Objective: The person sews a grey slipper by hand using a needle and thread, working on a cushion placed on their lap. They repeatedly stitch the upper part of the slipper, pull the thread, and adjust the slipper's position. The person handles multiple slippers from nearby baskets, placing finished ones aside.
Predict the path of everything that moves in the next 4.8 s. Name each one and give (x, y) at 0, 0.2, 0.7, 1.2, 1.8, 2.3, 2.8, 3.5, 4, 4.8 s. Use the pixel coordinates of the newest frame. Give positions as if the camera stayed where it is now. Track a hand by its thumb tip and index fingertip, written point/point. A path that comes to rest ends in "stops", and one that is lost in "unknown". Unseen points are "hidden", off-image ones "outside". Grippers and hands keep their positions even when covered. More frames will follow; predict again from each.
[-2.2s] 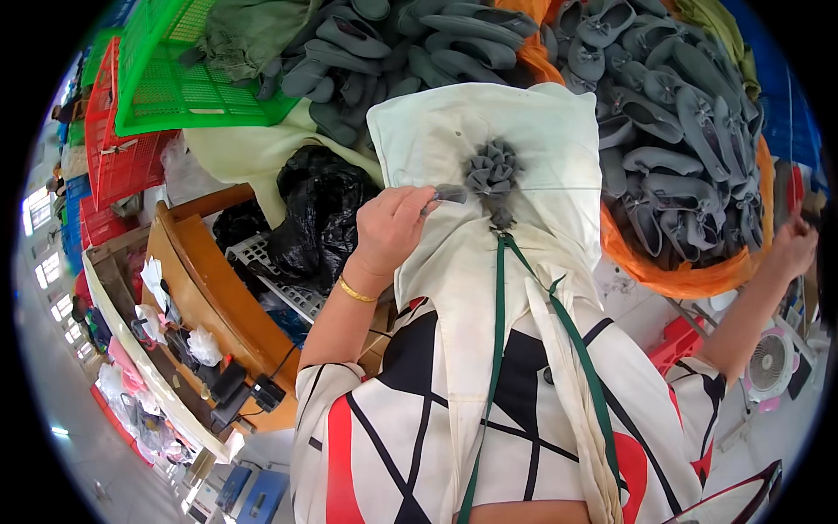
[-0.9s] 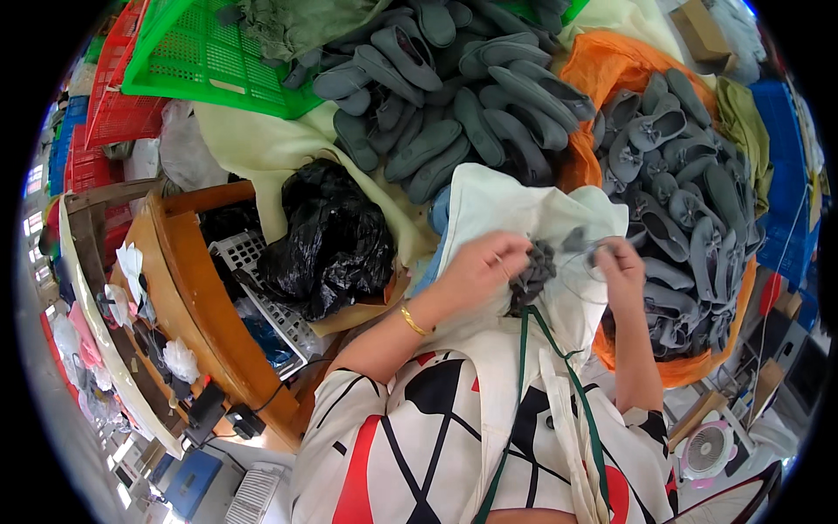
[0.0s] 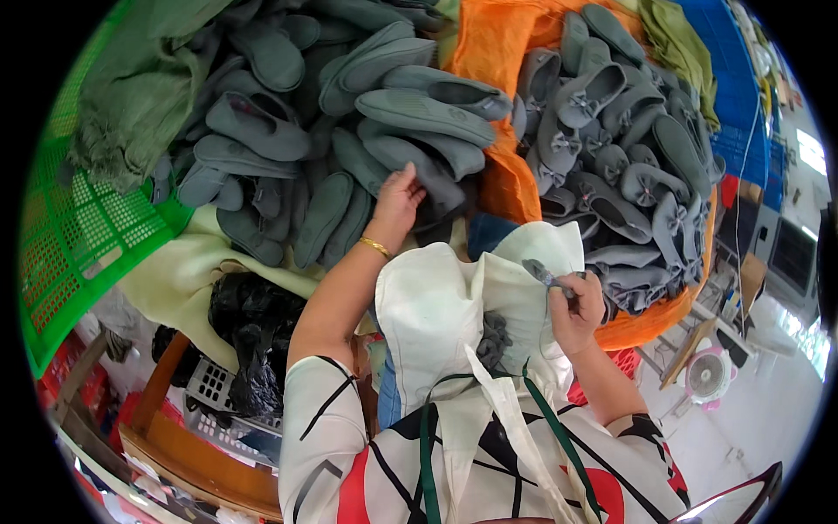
grey slipper: (416, 170) (406, 163) (440, 461) (473, 475) (467, 467) (465, 464) (466, 470) (462, 466) (452, 440) (515, 461)
small grey fabric bow: (546, 276) (543, 277) (538, 283) (438, 417) (432, 408) (433, 406) (435, 407) (437, 406) (433, 393) (456, 386)
sewing needle with thread: (555, 283) (552, 284) (554, 289) (453, 419) (466, 393) (461, 394) (455, 396) (451, 392) (446, 373) (746, 312)
left hand: (409, 164)/(413, 168) (377, 155)/(378, 141) (406, 413)/(392, 388) (447, 412)/(449, 398) (440, 393)/(439, 387) (439, 393)/(438, 386) (436, 401)/(436, 386) (441, 394)/(444, 382) (429, 382)/(435, 367) (489, 382)/(473, 375)
right hand: (553, 289)/(560, 281) (552, 290)/(560, 284) (556, 298)/(555, 287) (460, 427)/(458, 414) (477, 400)/(472, 391) (475, 399)/(468, 391) (469, 401)/(464, 393) (460, 396)/(459, 388) (445, 384)/(448, 373) (755, 317)/(752, 311)

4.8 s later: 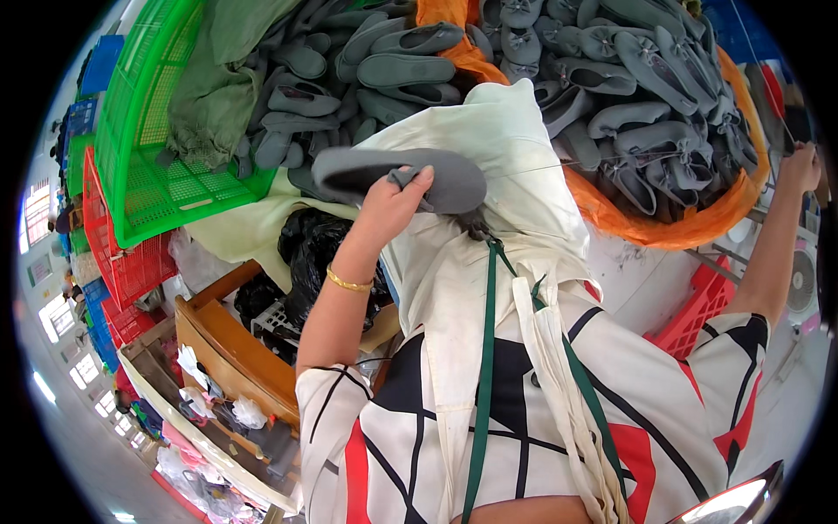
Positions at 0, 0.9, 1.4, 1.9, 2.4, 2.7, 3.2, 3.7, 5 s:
grey slipper: (399, 178) (469, 194) (465, 195) (463, 192) (462, 193) (461, 190) (459, 193) (458, 191) (461, 200)
small grey fabric bow: (403, 181) (467, 211) (459, 211) (461, 214) (462, 215) (467, 217) (473, 217) (477, 212) (483, 245)
sewing needle with thread: (797, 144) (660, 161) (508, 198) (472, 221) (471, 222) (474, 224) (480, 225) (472, 215) (646, 126)
left hand: (429, 171)/(429, 183) (466, 230)/(464, 224) (451, 215)/(462, 215) (451, 218)/(460, 220) (450, 218)/(460, 219) (458, 222)/(462, 218) (470, 227)/(468, 223) (473, 225)/(473, 223) (479, 248)/(478, 240)

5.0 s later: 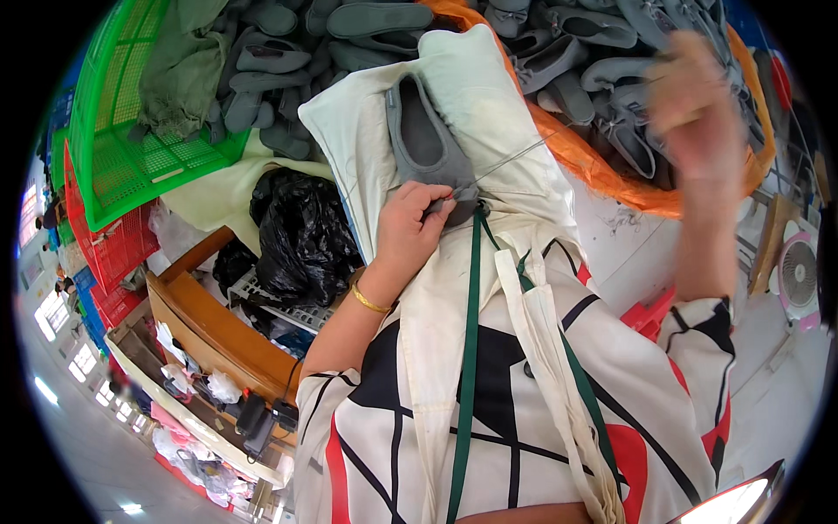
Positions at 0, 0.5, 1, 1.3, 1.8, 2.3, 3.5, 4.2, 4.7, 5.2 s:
grey slipper: (429, 147) (432, 146) (430, 146) (428, 145) (425, 146) (425, 146) (422, 145) (420, 142) (427, 144) (411, 168)
small grey fabric bow: (454, 198) (452, 194) (450, 194) (449, 198) (450, 192) (451, 196) (451, 197) hidden hidden (429, 218)
sewing needle with thread: (655, 63) (765, 107) hidden (549, 67) (481, 183) (461, 163) (445, 182) (433, 183) (409, 178) (418, 131)
left hand: (450, 202)/(449, 192) (446, 200)/(446, 191) (442, 201)/(441, 189) (442, 204)/(443, 194) (442, 201)/(439, 188) (438, 208)/(441, 193) (440, 206)/(441, 196) (435, 212)/(439, 199) (428, 213)/(434, 201) (426, 221)/(422, 212)

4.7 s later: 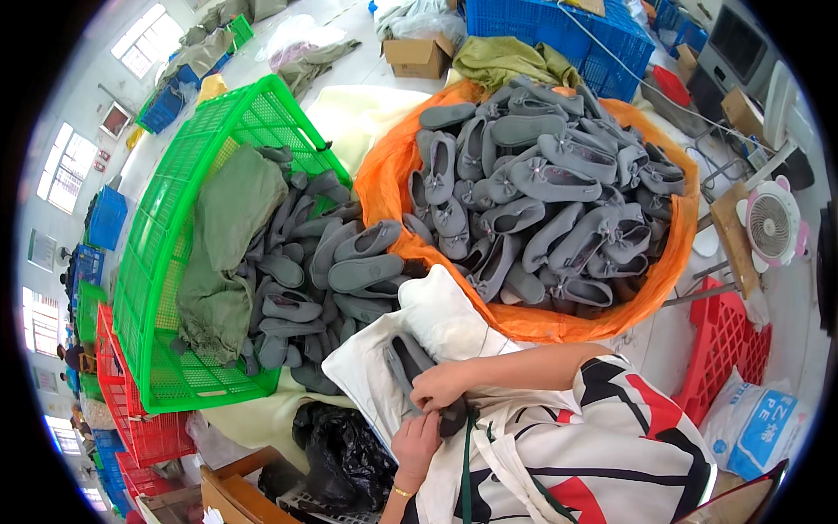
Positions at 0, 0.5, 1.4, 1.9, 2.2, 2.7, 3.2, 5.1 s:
grey slipper: (419, 373) (413, 393) (420, 389) stops
sewing needle with thread: (415, 400) (410, 367) (430, 395) (441, 410) (443, 415) (443, 416) (438, 412) hidden
right hand: (427, 411)/(429, 405) (409, 359)/(417, 368) unknown

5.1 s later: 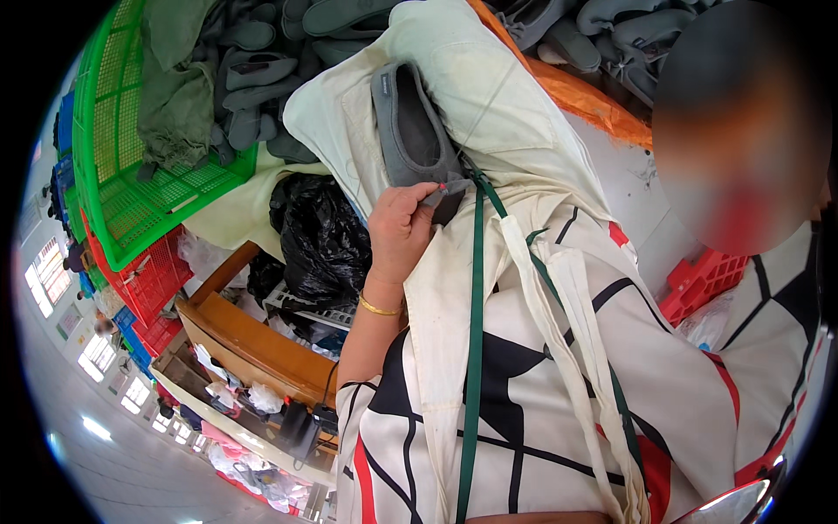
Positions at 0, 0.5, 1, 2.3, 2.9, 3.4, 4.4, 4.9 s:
grey slipper: (416, 139) (416, 136) (411, 134) (350, 153) (365, 163) (354, 161) (362, 154) (380, 150)
small grey fabric bow: (444, 190) (444, 188) (442, 189) (336, 182) (329, 145) (341, 152) (338, 136) (358, 138)
sewing needle with thread: hidden hidden (434, 154) (429, 75) (458, 58) (343, 141) (363, 92) (414, 73)
left hand: (428, 203)/(434, 188) (432, 198)/(432, 185) (427, 202)/(430, 185) (308, 199)/(299, 182) (313, 140)/(295, 138) (349, 163)/(334, 163) (323, 136)/(334, 145) (334, 134)/(341, 144)

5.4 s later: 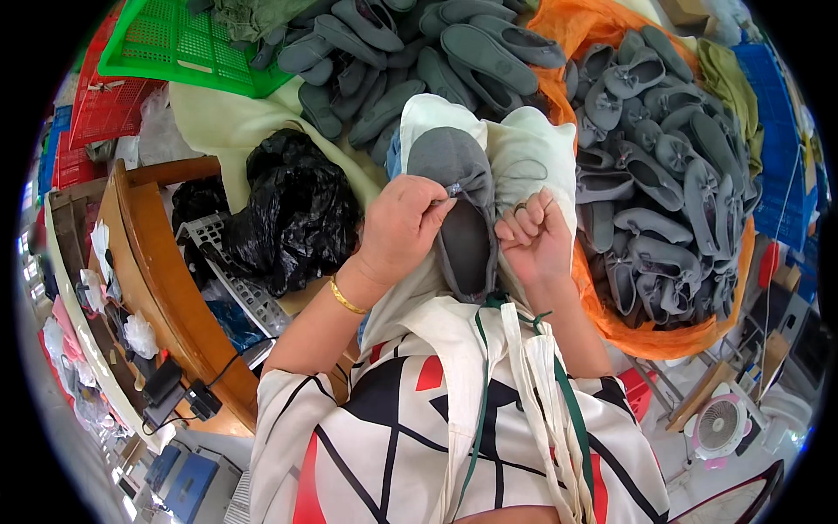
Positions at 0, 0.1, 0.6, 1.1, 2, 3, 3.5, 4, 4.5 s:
small grey fabric bow: (456, 189) (455, 183) (444, 187) (461, 174) (433, 179) (432, 179) stops
sewing needle with thread: (546, 191) (541, 189) (550, 220) (527, 256) (465, 196) (448, 188) (445, 183) (443, 182) (438, 165)
left hand: (449, 201)/(439, 193) (445, 193)/(437, 185) (432, 162)/(422, 167) (456, 186)/(443, 172) (436, 172)/(421, 172) (430, 169)/(428, 177) stops
right hand: (546, 188)/(542, 222) (540, 187)/(537, 220) (552, 219)/(545, 252) (511, 279)/(523, 276) (471, 203)/(465, 205) (456, 198)/(453, 197) (458, 193)/(455, 187) (453, 191)/(452, 186) (444, 175)/(451, 171)

